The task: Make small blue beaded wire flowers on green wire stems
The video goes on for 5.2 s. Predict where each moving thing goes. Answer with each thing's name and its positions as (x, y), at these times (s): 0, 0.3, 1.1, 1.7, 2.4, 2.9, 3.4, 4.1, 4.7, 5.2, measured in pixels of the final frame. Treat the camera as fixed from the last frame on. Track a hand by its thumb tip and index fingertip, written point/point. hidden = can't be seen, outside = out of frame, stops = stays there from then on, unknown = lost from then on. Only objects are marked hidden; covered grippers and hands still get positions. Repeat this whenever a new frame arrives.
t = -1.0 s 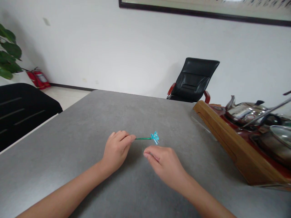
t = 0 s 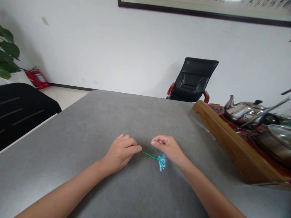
blue beaded flower on green stem: (157, 159) (156, 157) (150, 140) (148, 136) (157, 160) (146, 147) (154, 143) (147, 136) (135, 123) (136, 121)
left hand: (136, 148)/(141, 151) (136, 148)/(140, 150) (131, 141)/(135, 140) (131, 139)/(134, 140) (137, 150)/(141, 152) (135, 146)/(136, 148) (138, 147)/(143, 151) (140, 142)/(140, 146) (130, 131)/(130, 133) (130, 128)/(130, 131)
right hand: (151, 142)/(152, 146) (153, 141)/(154, 145) (148, 152)/(146, 158) (147, 150)/(145, 157) (151, 142)/(153, 146) (152, 144)/(151, 148) (150, 150)/(146, 152) (145, 151)/(144, 157) (220, 184)/(217, 185) unknown

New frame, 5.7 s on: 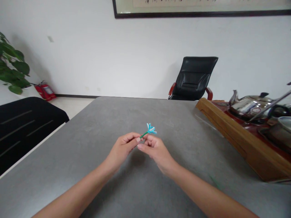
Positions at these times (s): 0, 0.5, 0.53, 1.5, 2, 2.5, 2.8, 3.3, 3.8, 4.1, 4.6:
blue beaded flower on green stem: (148, 131) (152, 135) (151, 135) (152, 137) (152, 136) (159, 147) (164, 160) (162, 161) (156, 144) (154, 139) (152, 135)
thin green wrapping thread: (215, 182) (215, 182) (215, 182) (205, 177) (204, 176) hidden hidden hidden hidden (201, 174) (200, 173)
left hand: (142, 138)/(143, 141) (146, 142)/(142, 149) (146, 142)/(142, 149) (146, 144)/(145, 152) (144, 143)/(144, 149) (146, 148)/(148, 155) (148, 154)/(149, 161) (146, 156)/(147, 159) (140, 147)/(144, 149) (140, 144)/(142, 148) (142, 141)/(143, 148)
right hand: (138, 143)/(138, 141) (148, 143)/(145, 142) (148, 143)/(145, 143) (147, 145)/(146, 148) (149, 143)/(149, 145) (152, 148)/(154, 150) (153, 148)/(154, 150) (156, 145)/(158, 149) (155, 152)/(153, 156) (154, 155)/(153, 159) (152, 149)/(154, 154)

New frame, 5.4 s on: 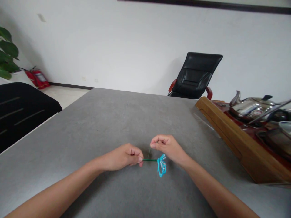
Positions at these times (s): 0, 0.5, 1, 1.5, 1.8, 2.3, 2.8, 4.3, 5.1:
blue beaded flower on green stem: (157, 162) (144, 151) (147, 132) (153, 145) (154, 161) (151, 162) (146, 134) (151, 162) (147, 135)
thin green wrapping thread: (149, 153) hidden hidden hidden (180, 172) hidden hidden hidden hidden
left hand: (144, 160)/(140, 169) (139, 151)/(138, 160) (139, 139)/(138, 147) (141, 149)/(140, 158) (141, 160)/(138, 169) (138, 160)/(137, 168) (138, 140)/(136, 148) (136, 161)/(136, 169) (136, 140)/(136, 148)
right hand: (150, 145)/(152, 147) (150, 151)/(148, 154) (151, 147)/(150, 150) (150, 146)/(152, 150) (148, 147)/(150, 150) (148, 151)/(148, 156) (152, 149)/(149, 152) (150, 149)/(148, 152) (151, 147)/(149, 150)

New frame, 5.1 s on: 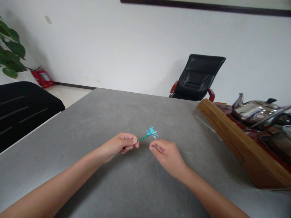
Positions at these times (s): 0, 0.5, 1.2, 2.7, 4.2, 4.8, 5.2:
blue beaded flower on green stem: (149, 135) (153, 161) (151, 163) (150, 138) (148, 139) (151, 141) (153, 165)
left hand: (138, 140)/(137, 148) (140, 158)/(137, 168) (137, 160)/(135, 169) (139, 142)/(137, 150) (139, 143)/(135, 151) (140, 144)/(137, 154) (139, 162)/(135, 171)

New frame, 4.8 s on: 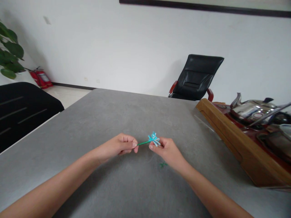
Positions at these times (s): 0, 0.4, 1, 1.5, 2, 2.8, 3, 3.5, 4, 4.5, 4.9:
blue beaded flower on green stem: (150, 141) (152, 165) (145, 155) (146, 134) (152, 152) (149, 162) (148, 159) (145, 137) (149, 145) (150, 168) (147, 159)
thin green wrapping thread: (163, 165) (165, 165) hidden hidden (163, 165) (162, 164) (161, 164) (160, 163) (159, 161) (146, 156) (151, 158)
left hand: (139, 144)/(136, 154) (138, 162)/(134, 171) (136, 154)/(133, 163) (137, 138)/(134, 146) (139, 152)/(135, 162) (134, 159)/(132, 168) (134, 156)/(132, 166) (137, 141)/(133, 149) (137, 147)/(133, 157) (133, 163)/(130, 172) (133, 157)/(130, 166)
right hand: (150, 146)/(152, 149) (149, 147)/(150, 150) (149, 151)/(148, 155) (152, 150)/(149, 152) (151, 146)/(151, 149) (150, 148)/(150, 151) (149, 150)/(149, 153) (151, 152)/(148, 155) (150, 148)/(151, 152) stops

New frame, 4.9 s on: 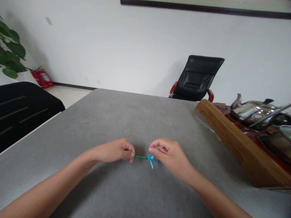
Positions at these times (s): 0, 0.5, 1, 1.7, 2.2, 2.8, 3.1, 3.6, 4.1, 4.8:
blue beaded flower on green stem: (148, 159) (146, 141) (149, 141) (149, 162) (147, 143) (150, 139) (152, 154) (149, 159) (146, 142) (149, 137)
thin green wrapping thread: (152, 158) (157, 160) (163, 162) hidden hidden hidden (164, 163) hidden hidden (152, 157)
left hand: (134, 156)/(131, 165) (136, 144)/(131, 152) (137, 143)/(133, 153) (134, 158)/(131, 168) (136, 145)/(131, 153) (138, 142)/(135, 151) (138, 152)/(133, 163) (136, 155)/(132, 164) (135, 144)/(131, 152) (137, 140)/(134, 150)
right hand: (151, 148)/(150, 153) (151, 155)/(148, 158) (150, 149)/(151, 153) (149, 148)/(149, 151) (151, 152)/(148, 155) (150, 147)/(151, 151) (151, 146)/(151, 149) (150, 147)/(150, 151) (152, 150)/(149, 152) (151, 146)/(151, 150)

